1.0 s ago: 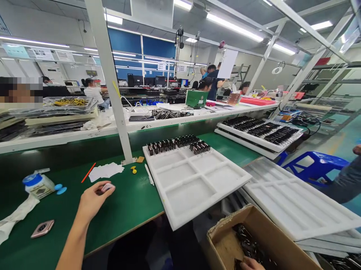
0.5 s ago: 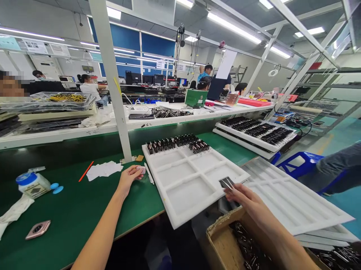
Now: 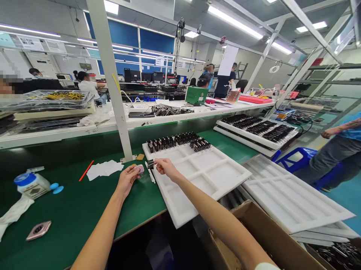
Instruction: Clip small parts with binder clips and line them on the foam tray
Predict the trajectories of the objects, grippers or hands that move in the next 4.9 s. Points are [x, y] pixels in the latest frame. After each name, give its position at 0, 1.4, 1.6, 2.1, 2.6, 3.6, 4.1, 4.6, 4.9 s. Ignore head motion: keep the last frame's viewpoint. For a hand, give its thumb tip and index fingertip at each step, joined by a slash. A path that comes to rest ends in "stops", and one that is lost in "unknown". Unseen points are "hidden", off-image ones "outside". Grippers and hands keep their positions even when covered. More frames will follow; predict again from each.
black binder clip: [151, 164] [137, 173] stops
black binder clip: hidden hidden hidden hidden hidden [197, 164] [154, 162] [155, 165] [154, 165]
right hand: [155, 158]/[157, 165] [236, 229]/[235, 230] [225, 264]/[223, 258] outside outside [203, 167]/[198, 170] [156, 155]/[157, 162] [156, 159]/[159, 166] [156, 161]/[158, 167]

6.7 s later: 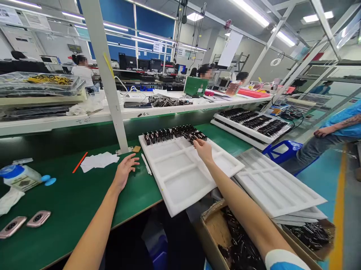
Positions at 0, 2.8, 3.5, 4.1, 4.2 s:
small pink casing: [39, 219] [129, 161] [140, 161] stops
black binder clip: hidden hidden [189, 160] [146, 154] [147, 154]
left hand: [134, 159]/[135, 154] [137, 160]/[131, 157] stops
right hand: [194, 141]/[194, 140] [224, 251]/[229, 254] [190, 156]/[187, 149] [149, 147]/[150, 150] [149, 148]/[151, 151]

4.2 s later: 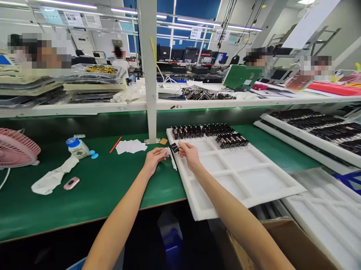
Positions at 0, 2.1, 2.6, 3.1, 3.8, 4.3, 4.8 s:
small pink casing: [166, 151] [161, 148] [161, 147] [161, 147] [167, 156] [169, 160] [170, 161]
black binder clip: [175, 148] [159, 155] [159, 154] [159, 154] [163, 161] [164, 166] [164, 164]
black binder clip: hidden hidden [260, 268] [305, 202] [179, 157] [177, 161] [176, 161]
left hand: [168, 152]/[165, 149] [163, 148]/[162, 147] [163, 148]/[162, 146] [164, 149]/[162, 146] [169, 155]/[169, 152] [171, 160]/[171, 155] [174, 164]/[173, 159]

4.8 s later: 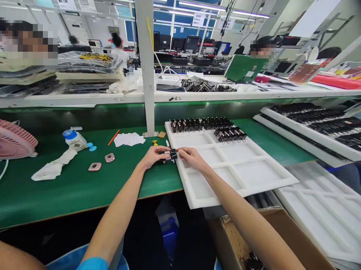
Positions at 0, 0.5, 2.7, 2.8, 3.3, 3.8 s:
small pink casing: [168, 154] [222, 134] hidden hidden hidden hidden
small pink casing: [110, 157] [110, 157] [156, 143] [164, 144] [168, 145] [167, 142]
black binder clip: [162, 156] [219, 133] hidden hidden hidden hidden
black binder clip: [173, 154] [225, 135] hidden hidden hidden hidden
black binder clip: hidden hidden hidden hidden [256, 168] [177, 144]
left hand: [171, 156]/[171, 151] [163, 144]/[164, 141] [163, 144]/[157, 141] [169, 144]/[163, 142] [168, 144]/[165, 140] [166, 143]/[164, 139]
right hand: [178, 151]/[175, 155] [221, 136]/[222, 135] unknown

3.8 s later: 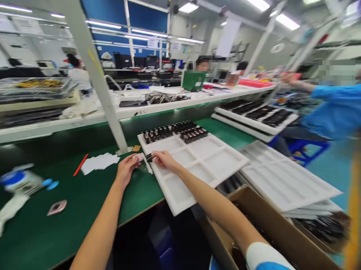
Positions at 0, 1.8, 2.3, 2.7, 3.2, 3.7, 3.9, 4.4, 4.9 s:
small pink casing: [139, 158] [135, 160] [133, 162] [135, 164] [135, 163] [138, 165] [139, 167] [140, 166] [178, 139]
black binder clip: [150, 157] [133, 167] [134, 169] [136, 171] [134, 170] [135, 172] [136, 174] [138, 172] [176, 138]
black binder clip: hidden hidden hidden hidden [146, 158] [151, 162] [148, 165] [147, 166] [182, 140]
left hand: [139, 159]/[137, 155] [138, 159]/[136, 156] [137, 161]/[136, 159] [140, 164]/[139, 161] [139, 161]/[138, 160] [140, 164]/[141, 160] [142, 166]/[143, 162] [143, 166]/[144, 160] [134, 160]/[137, 155]
right hand: [151, 151]/[152, 158] [235, 264]/[235, 261] unknown

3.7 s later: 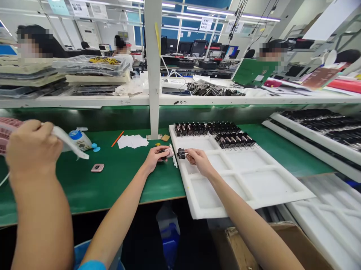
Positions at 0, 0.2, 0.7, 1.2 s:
small pink casing: [169, 152] [170, 155] [171, 154] [217, 137]
black binder clip: [164, 157] [164, 160] [166, 159] [214, 135]
black binder clip: [181, 154] [178, 156] [177, 156] [221, 139]
right hand: [187, 149]/[184, 154] [183, 152]/[180, 157] [183, 152]/[180, 157] [222, 139]/[219, 140]

